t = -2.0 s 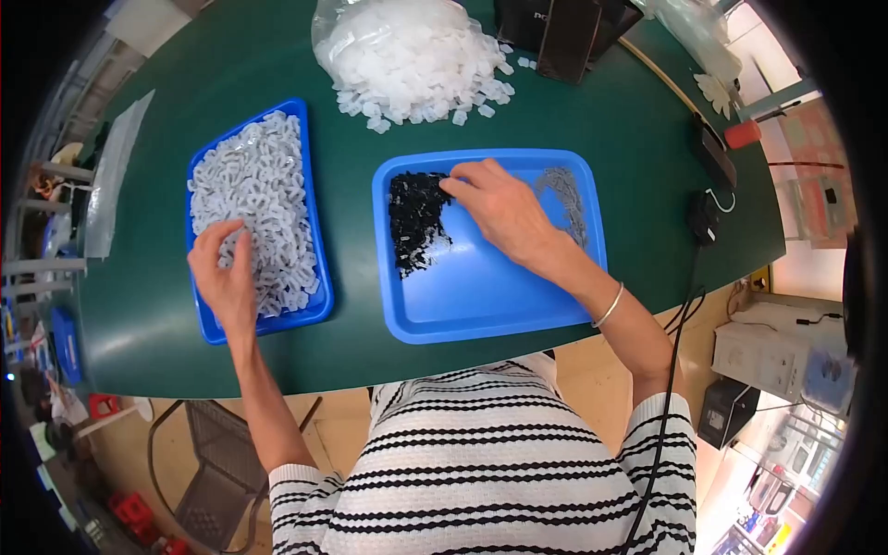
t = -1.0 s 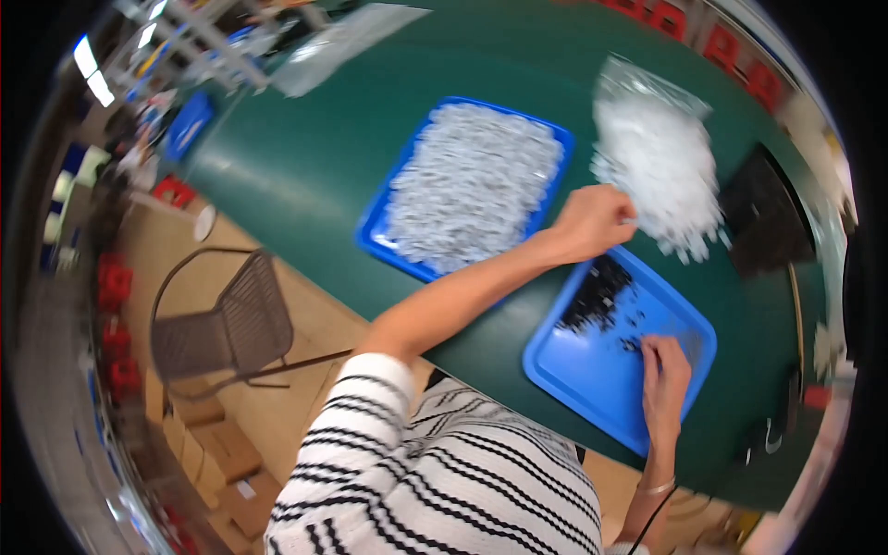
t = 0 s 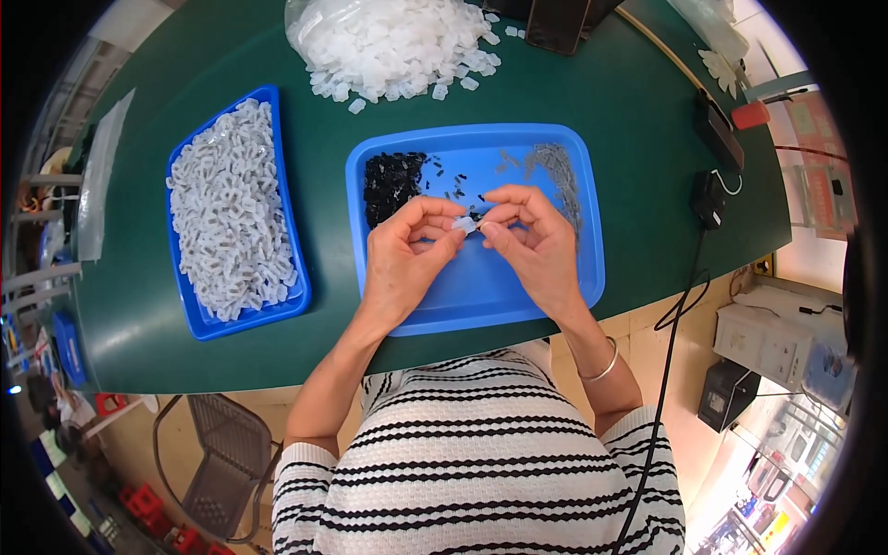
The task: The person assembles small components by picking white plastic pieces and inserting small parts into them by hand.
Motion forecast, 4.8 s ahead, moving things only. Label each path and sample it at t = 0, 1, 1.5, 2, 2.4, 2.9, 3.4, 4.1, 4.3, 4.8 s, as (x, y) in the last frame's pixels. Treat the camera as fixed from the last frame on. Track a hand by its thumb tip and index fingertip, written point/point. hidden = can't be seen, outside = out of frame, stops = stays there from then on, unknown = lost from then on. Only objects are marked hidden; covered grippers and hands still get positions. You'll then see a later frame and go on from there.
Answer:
translucent white plastic housing: (465, 223) (473, 231) (470, 230) (469, 234) (469, 235) stops
small black insert: (477, 222) (483, 225) hidden hidden hidden (476, 234) (474, 235) (471, 237) (470, 238) (465, 241)
left hand: (460, 235)/(457, 213) (465, 228)/(469, 220) (462, 242)/(473, 212) (461, 248)/(471, 217) (460, 250)/(470, 219) (460, 252)/(471, 219) (461, 253)/(468, 228) (471, 247)/(474, 216) (469, 244)/(469, 220) (463, 245)/(463, 218)
right hand: (487, 227)/(490, 199) (496, 235)/(494, 203) (489, 241)/(480, 208) (491, 248)/(474, 210) (493, 246)/(473, 205) (491, 238)/(480, 201) (489, 257)/(465, 214) (480, 242)/(475, 181) stops

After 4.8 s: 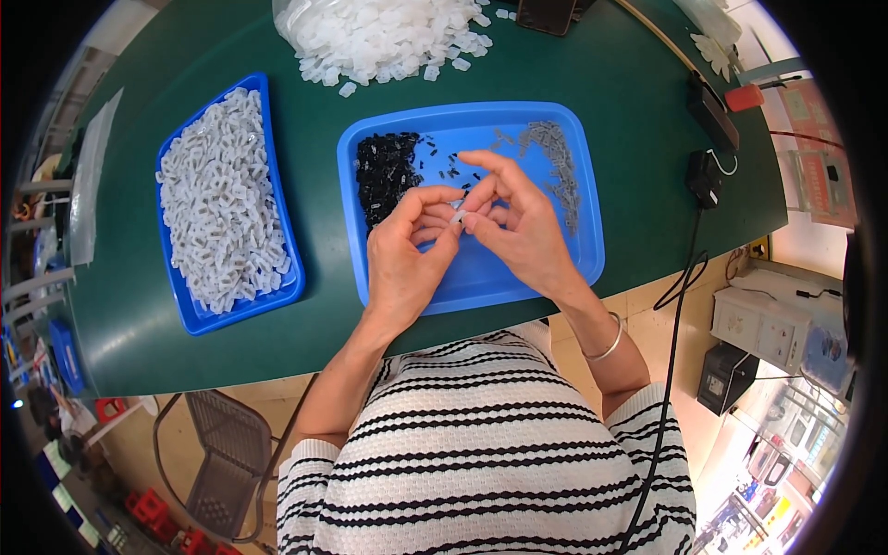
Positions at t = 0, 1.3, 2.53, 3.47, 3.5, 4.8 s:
left hand: (458, 225)/(457, 197) (456, 232)/(453, 211) (441, 212)/(443, 198) (452, 217)/(450, 202) (452, 217)/(450, 203) (445, 226)/(452, 212)
right hand: (471, 218)/(464, 162) (470, 230)/(462, 178) (506, 170)/(505, 164) (475, 201)/(472, 202) (474, 202)/(472, 203) (468, 214)/(467, 221)

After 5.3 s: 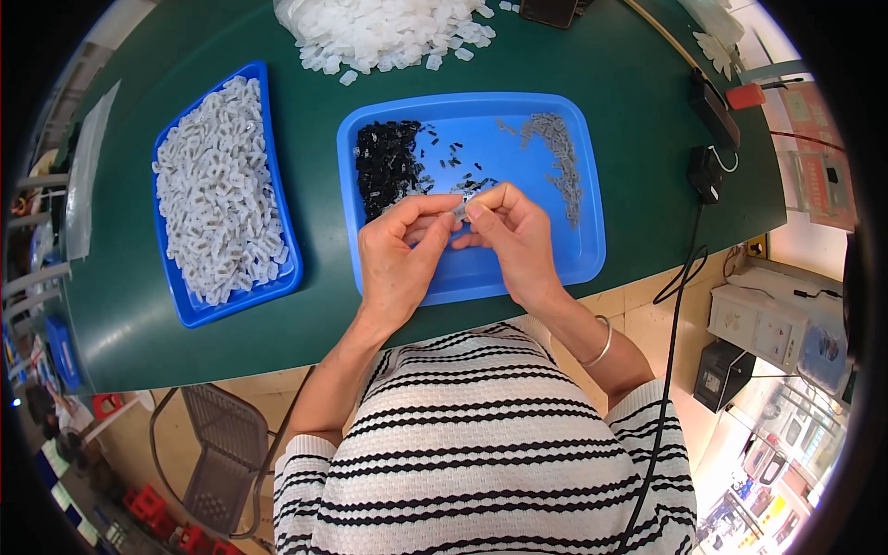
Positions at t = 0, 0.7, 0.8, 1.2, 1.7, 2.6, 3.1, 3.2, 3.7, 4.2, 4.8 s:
translucent white plastic housing: (461, 211) (455, 223) (452, 228) (445, 225) (457, 218) (457, 224) (454, 231) (454, 231) (452, 230) hidden hidden
tiny metal spring: (465, 208) (457, 222) (457, 222) (457, 220) (457, 218) (457, 224) (454, 231) (454, 231) (452, 230) hidden hidden
left hand: (450, 220)/(456, 203) (443, 225)/(452, 209) (443, 226)/(453, 211) (434, 220)/(448, 209) (449, 232)/(452, 205) (448, 234)/(451, 211) (450, 240)/(455, 215) (449, 239)/(454, 214) (440, 228)/(446, 214) (209, 218)/(208, 204) (335, 84)/(332, 77)
right hand: (471, 204)/(469, 211) (469, 219)/(467, 222) (461, 227)/(460, 227) (457, 227)/(458, 209) (470, 220)/(468, 214) (465, 224)/(466, 219) (458, 231)/(468, 229) (457, 232)/(466, 229) (467, 221)/(460, 220) (519, 194)/(513, 185) (508, 184)/(508, 179)

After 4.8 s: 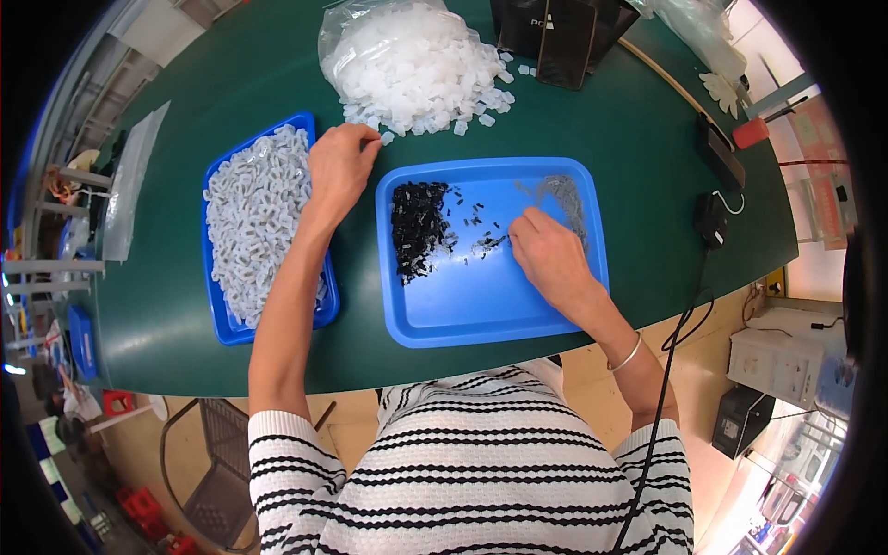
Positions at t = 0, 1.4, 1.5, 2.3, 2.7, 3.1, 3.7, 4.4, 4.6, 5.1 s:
translucent white plastic housing: (386, 137) (475, 252) (475, 253) (473, 253) (475, 258) (464, 261) (468, 259) (472, 249) stops
left hand: (374, 142)/(371, 135) (465, 250)/(471, 245) (467, 250)/(471, 245) (468, 260)/(471, 246) (471, 264)/(472, 252) (459, 265)/(460, 256) (459, 263)/(463, 254) (463, 249)/(471, 233) (470, 249)/(469, 239) (465, 254)/(467, 243)
right hand: (524, 240)/(523, 236) (493, 256)/(488, 243) (498, 260)/(485, 244) (479, 262)/(485, 223) (482, 266)/(487, 230) (515, 246)/(507, 230) (557, 215)/(544, 202) (506, 256)/(502, 245) (493, 252)/(493, 234) (483, 256)/(481, 225)

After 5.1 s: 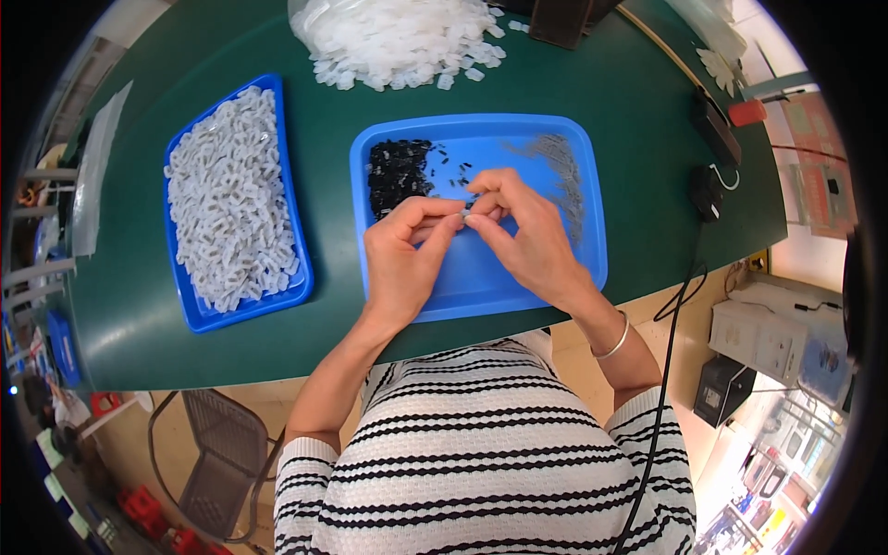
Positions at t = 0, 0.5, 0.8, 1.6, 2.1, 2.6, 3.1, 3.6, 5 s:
translucent white plastic housing: (463, 214) (469, 235) (297, 222) hidden hidden hidden hidden hidden hidden
translucent white plastic housing: hidden hidden hidden (347, 82) (403, 131) (454, 203) (459, 204) (452, 208) (463, 211)
small black insert: hidden hidden hidden hidden (493, 186) (465, 202) hidden hidden hidden
left hand: (455, 219)/(458, 208) (460, 236)/(465, 222) (279, 230)/(275, 220) (338, 94)/(336, 86) (401, 135)/(395, 128) (447, 213)/(445, 189) (457, 212)/(447, 181) (451, 217)/(443, 193) (458, 217)/(457, 205)
right hand: (475, 222)/(475, 188) (469, 241)/(470, 209) (493, 201)/(489, 189) (505, 190)/(504, 187) (504, 193)/(504, 190) (476, 210)/(479, 204) (480, 221)/(485, 213) (473, 222)/(477, 217) (468, 220)/(465, 213)

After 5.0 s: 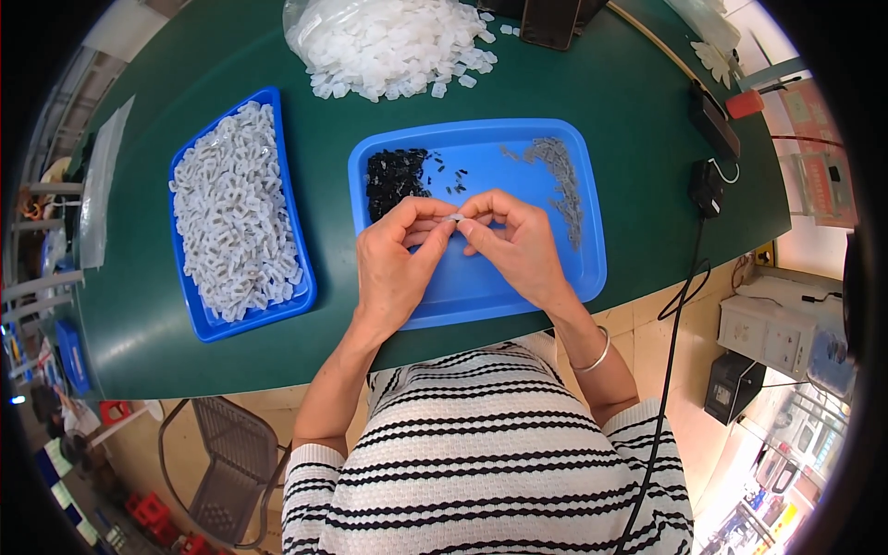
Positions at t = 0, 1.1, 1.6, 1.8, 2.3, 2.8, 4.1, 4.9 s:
translucent white plastic housing: (457, 218) (445, 222) (440, 214) (439, 213) (458, 218) (455, 220) hidden hidden
tiny metal spring: hidden hidden hidden (484, 180) (459, 216) hidden hidden hidden
left hand: (451, 223)/(450, 211) (436, 224)/(441, 213) (434, 215)/(438, 205) (433, 213)/(435, 202) (451, 224)/(451, 212) (444, 225)/(446, 208) (269, 157)/(269, 147) (428, 182)/(433, 171)
right hand: (461, 226)/(459, 220) (508, 153)/(511, 150) (506, 179)/(509, 180) (500, 187)/(501, 180) (464, 215)/(466, 213) (458, 222)/(464, 225) (479, 170)/(476, 168) (493, 190)/(493, 191)

